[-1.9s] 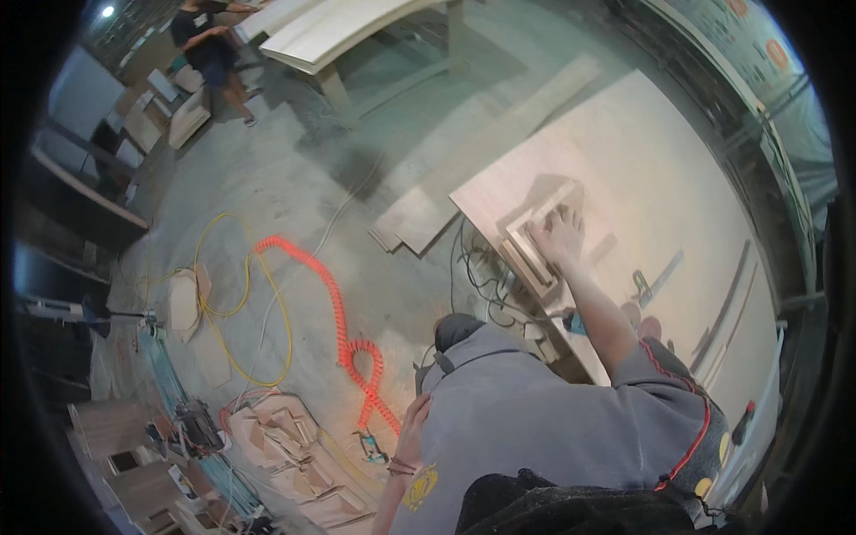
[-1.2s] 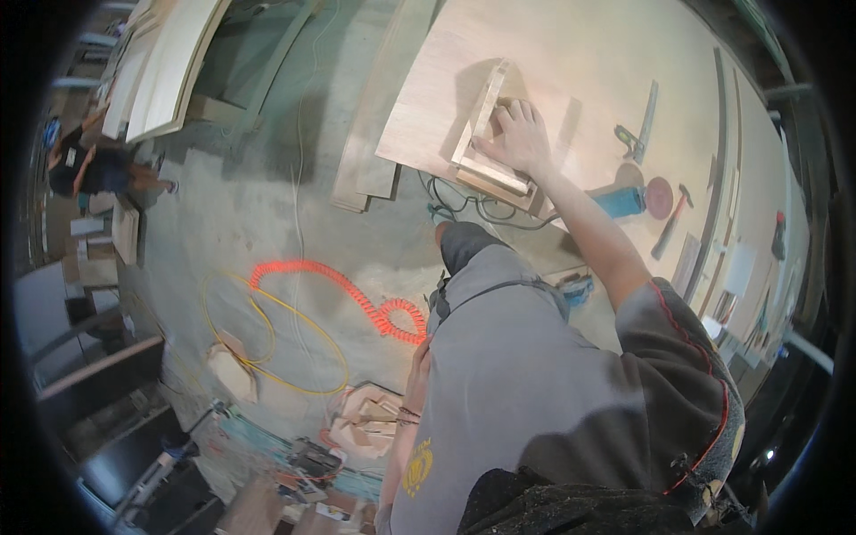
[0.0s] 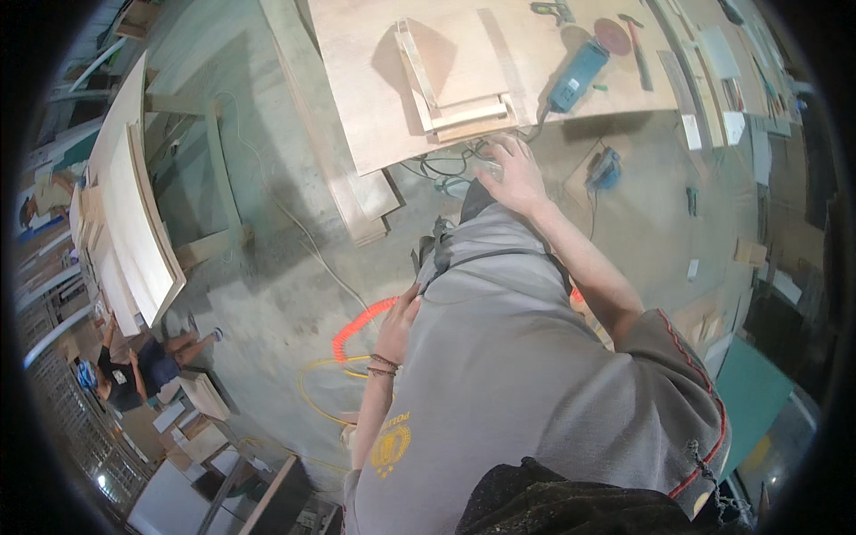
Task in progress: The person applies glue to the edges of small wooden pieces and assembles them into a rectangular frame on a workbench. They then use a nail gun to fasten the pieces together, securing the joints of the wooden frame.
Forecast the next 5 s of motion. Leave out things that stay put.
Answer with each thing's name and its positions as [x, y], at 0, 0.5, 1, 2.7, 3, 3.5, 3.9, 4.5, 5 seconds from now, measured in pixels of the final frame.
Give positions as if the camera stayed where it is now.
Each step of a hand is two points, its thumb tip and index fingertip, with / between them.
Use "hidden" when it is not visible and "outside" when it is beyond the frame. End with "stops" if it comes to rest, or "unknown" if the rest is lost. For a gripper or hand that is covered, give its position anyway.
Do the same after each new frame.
V-shaped plywood assembly: [424, 62] [424, 62] [424, 62] [424, 62] [417, 55] [374, 50] [318, 98] [334, 60] [349, 41]
plywood panel with L-shaped rim: [468, 83] [468, 83] [468, 83] [468, 83] [468, 83] [468, 83] [455, 54] [433, 59] [479, 24]
blue angle grinder with sanding disc: [584, 70] [584, 70] [584, 70] [623, 47] [623, 47] [623, 39] stops
left hand: [422, 318]/[422, 291] [435, 348]/[434, 308] [440, 320]/[436, 275] [447, 129]/[403, 128] [423, 94]/[390, 100] [367, 75]/[368, 80] [300, 129]/[301, 135] [325, 84]/[324, 86] [352, 59]/[334, 67]
right hand: [482, 171]/[489, 152] [502, 245]/[509, 234] [504, 204]/[508, 196] [616, 77]/[624, 62] [615, 79]/[631, 63] [544, 108]/[544, 95] [477, 95]/[494, 81] [474, 128]/[472, 113] [561, 48]/[556, 51]

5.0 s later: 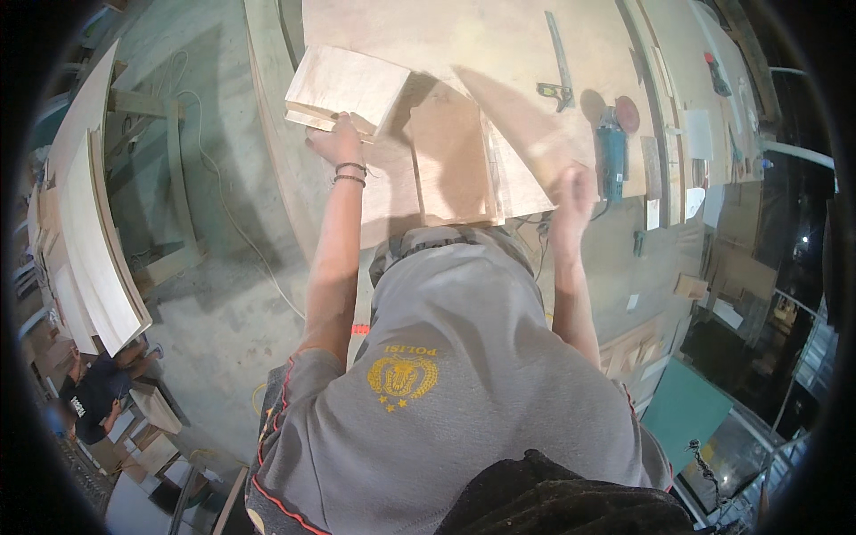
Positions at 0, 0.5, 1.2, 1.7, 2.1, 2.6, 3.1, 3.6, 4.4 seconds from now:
V-shaped plywood assembly: [345, 94] [339, 60] stops
plywood panel with L-shaped rim: [508, 150] [551, 126] [566, 160] [420, 185] [349, 199] [392, 158] [571, 148] stops
plywood panel with edge strips: [449, 158] [449, 158] [449, 158] [458, 179] [461, 153] [530, 119] [484, 137] [487, 111] [472, 128]
left hand: [344, 114]/[322, 116] [456, 60]/[437, 32] [525, 117]/[526, 73] [308, 166]/[297, 153] [275, 230]/[269, 225] [341, 176]/[309, 181] [477, 116]/[460, 104] [448, 122]/[450, 117] [362, 91]/[382, 82]
right hand: [569, 171]/[562, 166] [612, 192]/[597, 165] [616, 188]/[610, 159] [490, 190]/[503, 179] [500, 178]/[512, 171] [562, 187]/[593, 154] [518, 211]/[541, 185] [494, 218]/[517, 200] [527, 184]/[542, 157]

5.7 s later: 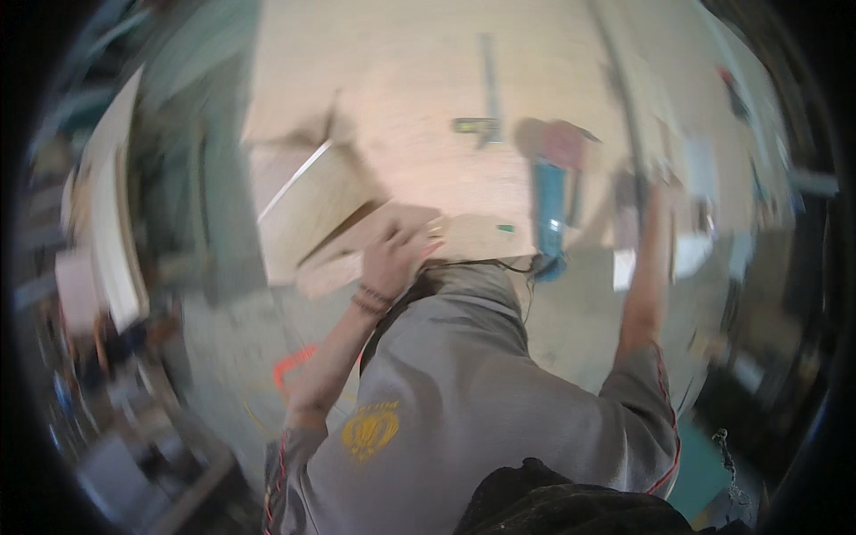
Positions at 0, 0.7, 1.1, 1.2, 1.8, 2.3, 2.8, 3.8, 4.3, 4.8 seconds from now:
plywood panel with edge strips: [368, 250] [384, 273] [384, 281] [383, 285] [379, 294] [387, 289] [400, 281] [382, 283] [373, 270] [349, 176]
small white glue bottle: hidden [604, 145] [477, 212] [463, 234] [442, 253] [450, 252] [467, 231] [441, 216] [466, 195] [507, 195]
left hand: [407, 253]/[398, 240] [373, 285]/[360, 264] [373, 285]/[365, 276] [370, 286]/[365, 279] [369, 286]/[366, 277] [372, 287]/[364, 277] [374, 259]/[349, 245] [365, 236]/[336, 221] [373, 236]/[339, 221] [317, 136]/[325, 148]
right hand: [609, 165]/[616, 159] [603, 135]/[602, 130] [480, 225]/[468, 206] [468, 244]/[451, 228] [464, 249]/[441, 240] [481, 241]/[455, 241] [466, 244]/[465, 226] [440, 227]/[446, 208] [463, 206]/[472, 194] [507, 204]/[511, 199]

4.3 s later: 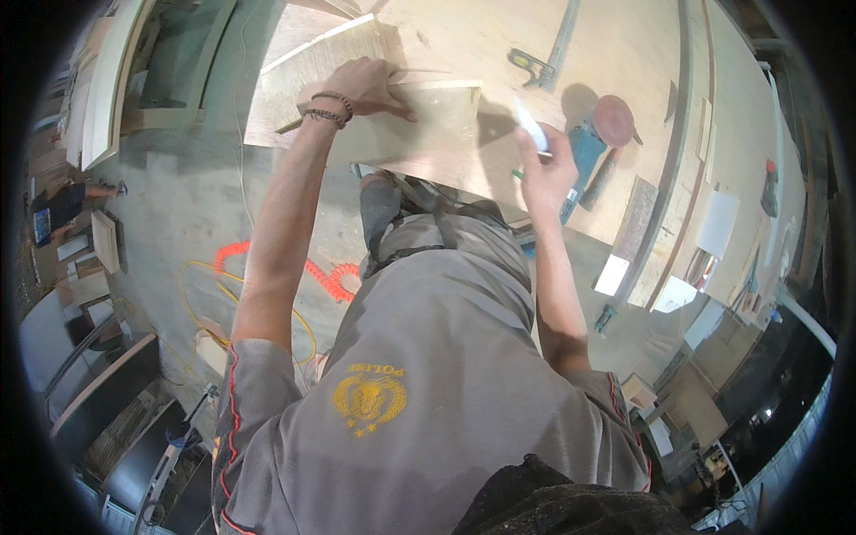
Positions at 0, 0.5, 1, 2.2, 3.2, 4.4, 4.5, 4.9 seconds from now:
plywood panel with L-shaped rim: [314, 64] [314, 64] [314, 64] [317, 71] [298, 24] [282, 41] [281, 42] [287, 39]
plywood panel with edge strips: [399, 107] [436, 29] outside outside stops
small white glue bottle: [531, 127] [572, 150] [597, 173] [553, 138] [429, 94] [348, 92] [349, 98] [398, 67]
left hand: [415, 119]/[387, 91] [409, 6]/[410, 25] outside [331, 105]/[335, 68] outside [216, 32]/[251, 8] [215, 32]/[251, 9] [226, 31]/[263, 8]
right hand: [522, 134]/[536, 130] [568, 157]/[572, 158] [588, 176]/[589, 177] [542, 141]/[550, 142] [414, 110]/[440, 97] [337, 107]/[356, 72] [337, 110]/[358, 74] [375, 84]/[417, 57]

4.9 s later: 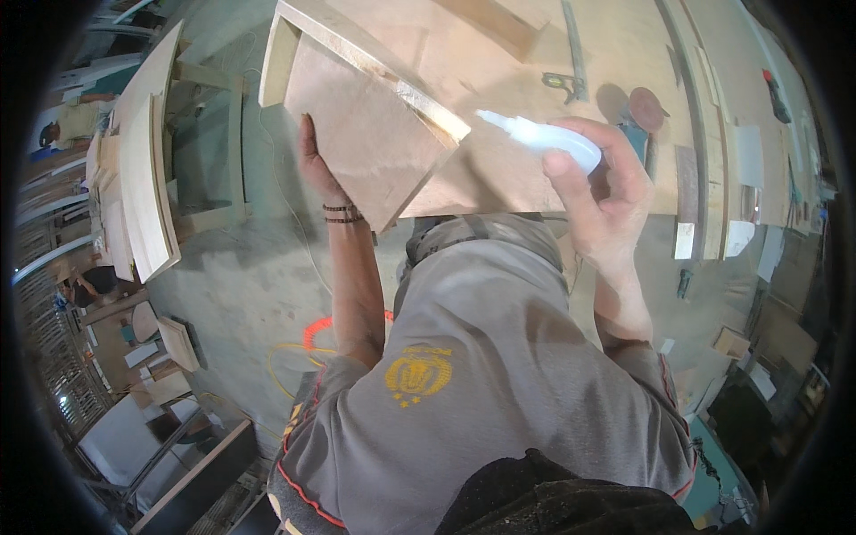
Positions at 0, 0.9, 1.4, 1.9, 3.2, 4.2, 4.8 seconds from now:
plywood panel with L-shaped rim: [364, 118] [376, 116] [391, 93] [392, 94] [327, 129] [329, 126] [341, 144]
small white glue bottle: [548, 139] [334, 211] [314, 216] [318, 195] [561, 94] [595, 100] [583, 98]
left hand: [301, 121]/[327, 93] [424, 96]/[455, 92] [452, 93]/[477, 94] [450, 103]/[471, 97] [333, 122]/[330, 129] [338, 112]/[321, 124] [341, 171]/[347, 178]
right hand: [543, 156]/[553, 127] [385, 202]/[384, 167] [383, 193]/[385, 160] [385, 175]/[386, 141] [588, 98]/[575, 91] [622, 104]/[601, 96] [609, 102]/[588, 97]

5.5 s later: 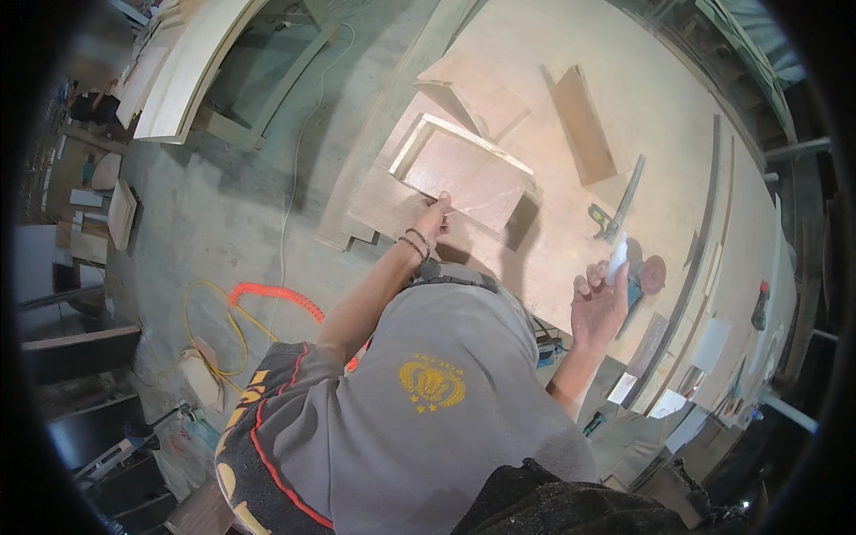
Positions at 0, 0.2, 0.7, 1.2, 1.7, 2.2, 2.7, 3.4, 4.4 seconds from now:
small white glue bottle: [617, 259] [618, 256] [652, 278] [679, 354] [660, 376] [669, 376] [679, 376] hidden hidden
small green cap: [576, 307] [576, 307] [576, 307] [576, 307] [576, 307] [620, 325] [657, 340] [654, 378] hidden
left hand: [448, 190]/[446, 203] [451, 192]/[453, 203] [432, 193]/[437, 194] [428, 182]/[426, 195] [432, 190]/[432, 204] [451, 220]/[444, 231] [449, 217]/[438, 229] [465, 229]/[456, 239] [374, 205]/[375, 210]
right hand: [629, 267]/[615, 254] [625, 268]/[615, 258] [625, 271]/[623, 253] [669, 347]/[670, 347] [657, 364]/[655, 370] [568, 311]/[571, 297] [651, 340]/[656, 336] [656, 366]/[662, 374] [600, 162]/[628, 159]

